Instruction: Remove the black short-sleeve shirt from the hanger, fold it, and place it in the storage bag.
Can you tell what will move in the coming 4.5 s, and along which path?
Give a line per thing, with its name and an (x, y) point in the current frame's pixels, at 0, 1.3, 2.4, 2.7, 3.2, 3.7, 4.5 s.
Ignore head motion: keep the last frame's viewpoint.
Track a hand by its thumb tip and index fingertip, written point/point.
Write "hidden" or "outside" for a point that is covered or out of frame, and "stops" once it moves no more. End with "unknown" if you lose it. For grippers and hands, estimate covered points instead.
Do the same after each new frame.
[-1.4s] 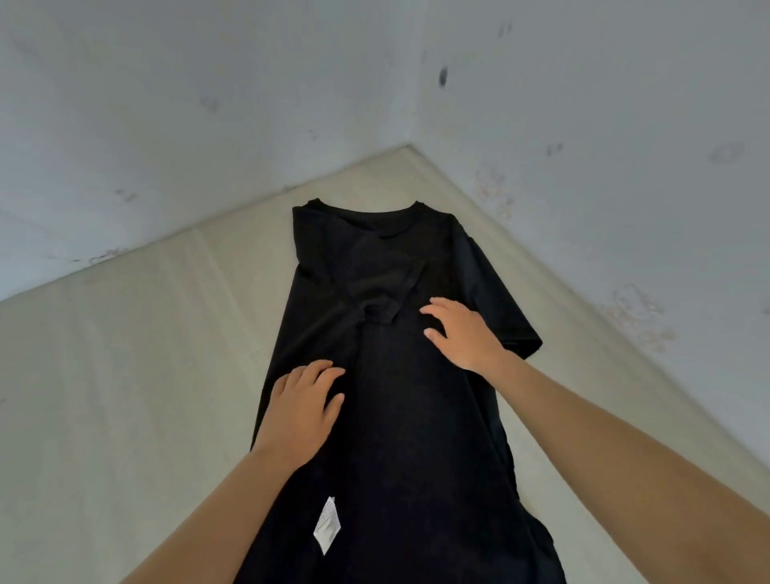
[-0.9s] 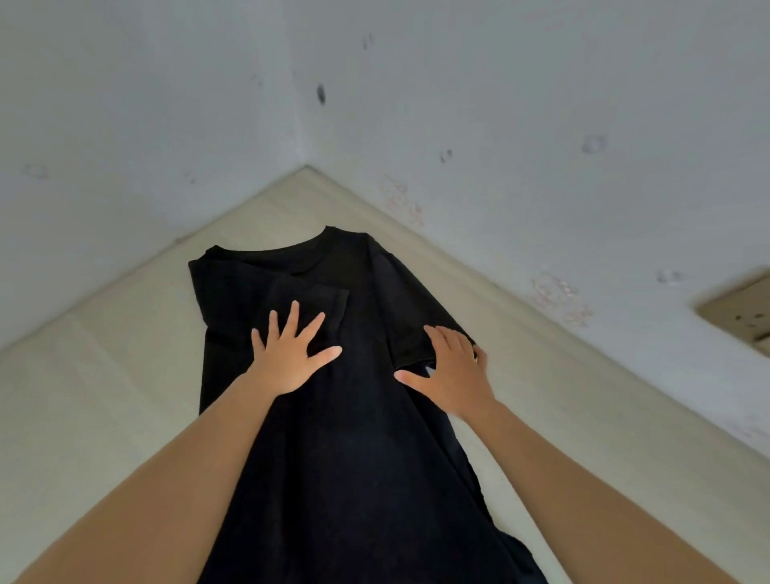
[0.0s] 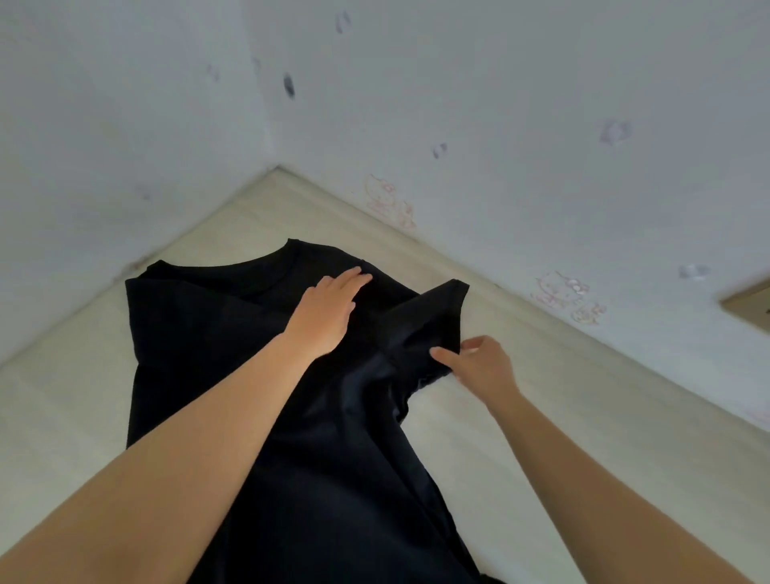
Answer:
black short-sleeve shirt: (307, 446) (311, 439) (274, 531) (276, 554) (274, 577) outside outside
left hand: (353, 300)/(368, 268) (323, 276)/(338, 281) (220, 404)/(192, 371) outside outside outside outside
right hand: (432, 350)/(459, 361) (410, 439)/(413, 414) outside outside outside outside outside

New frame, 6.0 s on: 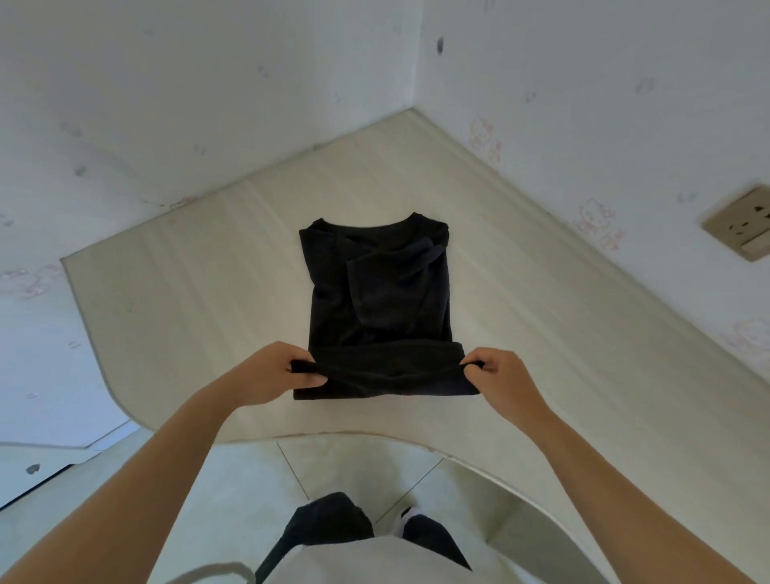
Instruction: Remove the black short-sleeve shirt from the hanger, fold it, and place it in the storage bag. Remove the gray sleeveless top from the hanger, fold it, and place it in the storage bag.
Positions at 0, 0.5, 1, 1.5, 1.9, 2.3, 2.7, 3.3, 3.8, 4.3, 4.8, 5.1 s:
black short-sleeve shirt: (381, 313) (376, 272) (371, 286) (370, 290) (399, 342) (542, 580) outside outside outside outside outside outside
left hand: (326, 376)/(317, 384) (318, 225)/(319, 229) (345, 268)/(338, 247) (338, 273)/(325, 254) (367, 313)/(373, 299) (507, 499)/(526, 476) outside outside outside outside outside unknown
right hand: (472, 371)/(461, 377) (440, 214)/(431, 211) (402, 265)/(413, 243) (418, 274)/(432, 258) (462, 343)/(466, 314) outside outside outside outside outside outside unknown

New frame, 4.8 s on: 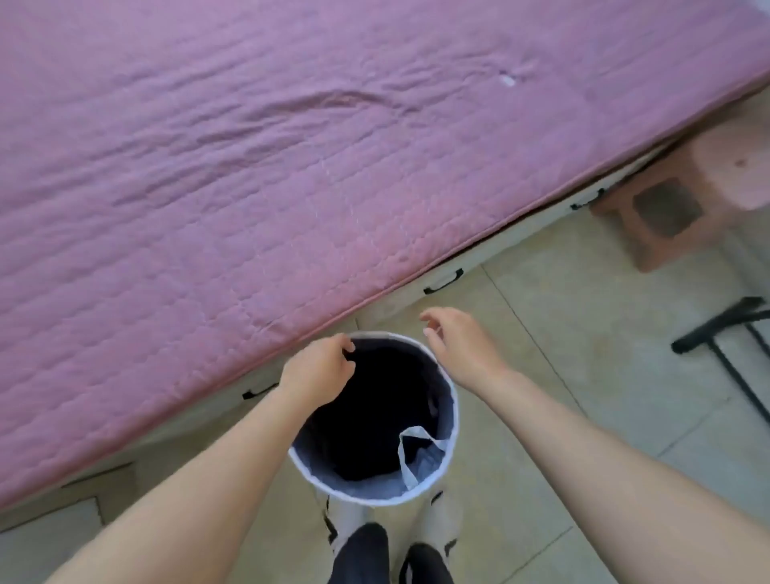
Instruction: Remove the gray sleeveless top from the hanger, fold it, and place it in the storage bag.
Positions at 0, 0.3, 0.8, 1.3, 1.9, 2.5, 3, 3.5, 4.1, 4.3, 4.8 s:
left hand: (345, 360)/(349, 347) outside unknown
right hand: (428, 327)/(421, 318) outside unknown

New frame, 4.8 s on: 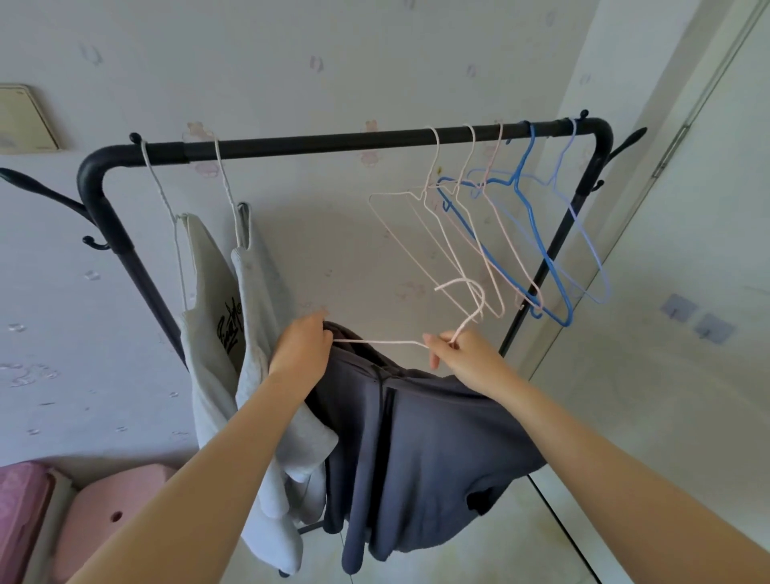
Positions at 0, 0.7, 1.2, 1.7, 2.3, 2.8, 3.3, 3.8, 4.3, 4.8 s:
gray sleeveless hooded top: (409, 446) (366, 413) (329, 416) (339, 420) (501, 526) outside outside hidden hidden hidden
pale pink wire hanger: (439, 355) (409, 293) (392, 219) (364, 224) (385, 250) hidden hidden hidden hidden hidden
left hand: (317, 325)/(318, 335) (306, 306)/(316, 320) (299, 308)/(301, 322) (336, 298)/(336, 311) (620, 466)/(611, 478) outside unknown
right hand: (426, 333)/(437, 371) (426, 274)/(414, 286) (386, 176)/(390, 183) (379, 224)/(383, 211) outside outside unknown

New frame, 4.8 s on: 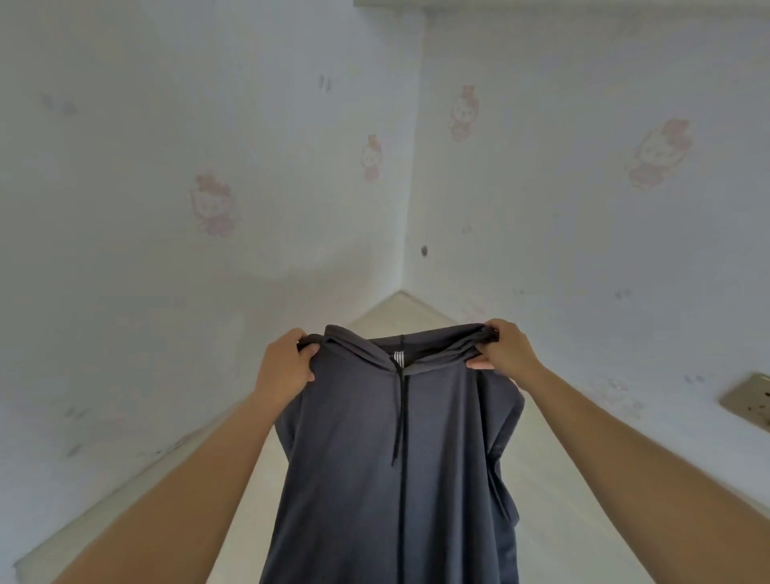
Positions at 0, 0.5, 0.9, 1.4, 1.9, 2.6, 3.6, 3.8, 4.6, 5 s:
gray sleeveless hooded top: (397, 482) (402, 454) (411, 486) (411, 486) (409, 495) (414, 491) (433, 561) (440, 557) (429, 495) (426, 496)
left hand: (310, 345)/(309, 355) (346, 350)/(341, 331) (377, 504)/(375, 466) outside outside outside outside outside outside (392, 529)/(385, 489)
right hand: (485, 345)/(479, 337) (443, 331)/(439, 317) (453, 475)/(447, 449) outside outside outside outside outside outside (485, 528)/(481, 529)

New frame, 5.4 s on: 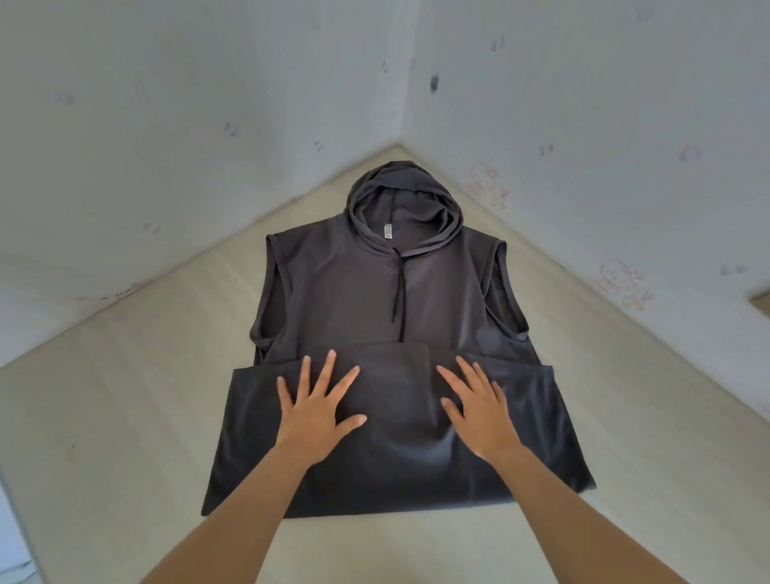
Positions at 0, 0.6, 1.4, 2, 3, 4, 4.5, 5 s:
gray sleeveless hooded top: (395, 361) (395, 361) (399, 321) (397, 301) (396, 366) (384, 357) (384, 373) (446, 376)
left hand: (362, 410)/(352, 362) (354, 264)/(345, 251) (383, 173)/(373, 186) (359, 164)/(367, 144) (375, 331)/(386, 330) (251, 425)/(215, 414) (249, 427)/(240, 427) (409, 433)/(405, 407)
right hand: (446, 398)/(441, 368) (453, 249)/(447, 252) (424, 188)/(428, 187) (428, 164)/(433, 139) (438, 335)/(426, 329) (296, 300)/(244, 301) (298, 298)/(287, 300) (413, 299)/(387, 281)

